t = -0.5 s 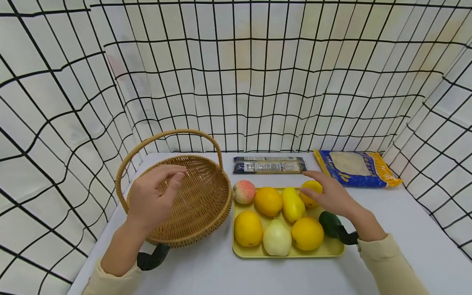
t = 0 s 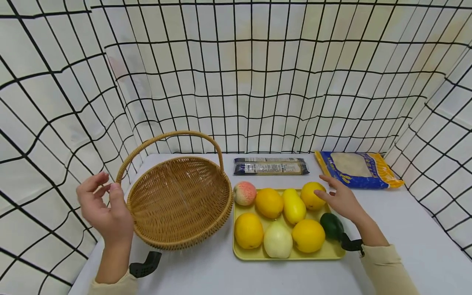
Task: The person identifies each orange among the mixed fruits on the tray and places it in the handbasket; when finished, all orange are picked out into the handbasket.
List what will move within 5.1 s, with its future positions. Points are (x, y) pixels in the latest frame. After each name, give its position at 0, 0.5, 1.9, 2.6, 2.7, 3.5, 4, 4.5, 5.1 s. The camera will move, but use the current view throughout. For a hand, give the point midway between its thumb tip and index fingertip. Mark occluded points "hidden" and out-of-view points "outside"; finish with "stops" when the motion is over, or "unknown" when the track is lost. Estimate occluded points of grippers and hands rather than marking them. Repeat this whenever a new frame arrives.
orange: (313, 196) (313, 195) (318, 189) (310, 179) (309, 179) (285, 185) (264, 188) (240, 192) (225, 193)
left hand: (103, 179) (121, 193) (122, 208) stops
right hand: (307, 183) (302, 189) (309, 184) (300, 174) (299, 174) (276, 179) (254, 184) (231, 187) (216, 188)

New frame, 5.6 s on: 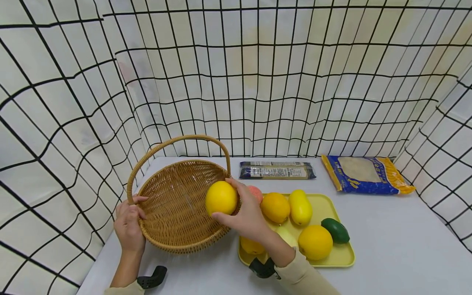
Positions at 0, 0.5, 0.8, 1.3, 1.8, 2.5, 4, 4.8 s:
orange: (221, 199) (218, 210) (217, 219) (194, 221) stops
right hand: (211, 194) (204, 207) (206, 211) (210, 202) (231, 188) (260, 180) (262, 199) (263, 199)

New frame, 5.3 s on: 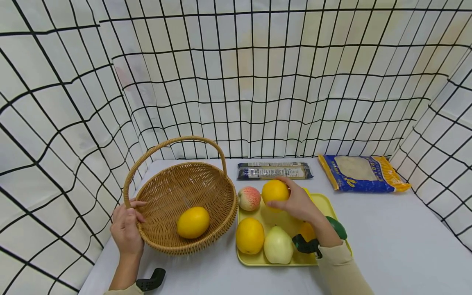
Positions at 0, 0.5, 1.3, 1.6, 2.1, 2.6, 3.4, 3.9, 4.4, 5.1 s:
orange: (275, 194) (266, 189) (240, 187) (229, 190) (221, 191) (215, 196) (201, 203) (204, 209) stops
right hand: (262, 188) (255, 184) (231, 183) (220, 185) (210, 187) (202, 193) (203, 198) (213, 197) (228, 203) (231, 216)

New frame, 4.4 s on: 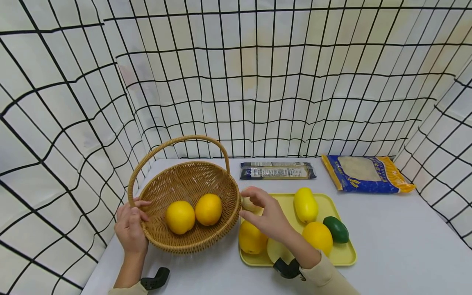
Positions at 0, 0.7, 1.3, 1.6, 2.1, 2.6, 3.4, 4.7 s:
orange: (252, 237) (252, 237) (253, 236) (254, 236) (254, 238) (253, 236) (253, 229) (222, 204)
right hand: (231, 203) (234, 216) (234, 226) (237, 229) (238, 236) (238, 234) (237, 224) (209, 200)

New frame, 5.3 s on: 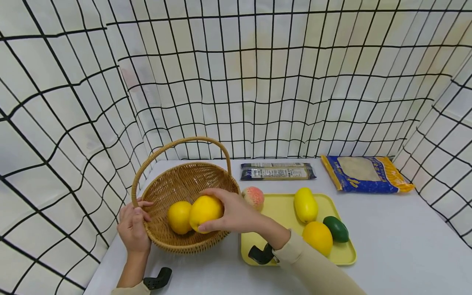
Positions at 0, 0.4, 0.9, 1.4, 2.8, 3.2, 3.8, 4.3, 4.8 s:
orange: (206, 213) (199, 222) (197, 227) stops
right hand: (191, 210) (185, 218) (183, 224) (180, 228) (215, 212) (227, 214) (268, 213) (301, 206) (314, 206)

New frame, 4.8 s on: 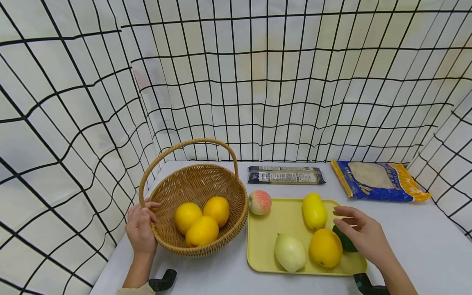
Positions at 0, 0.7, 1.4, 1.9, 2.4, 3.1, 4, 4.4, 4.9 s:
orange: (325, 248) (325, 247) (318, 247) (318, 245) (322, 228) (302, 209) (250, 201) (234, 199) (216, 202)
right hand: (323, 212) (316, 232) (304, 240) (304, 237) (310, 220) (292, 203) (240, 196) (223, 194) (204, 196)

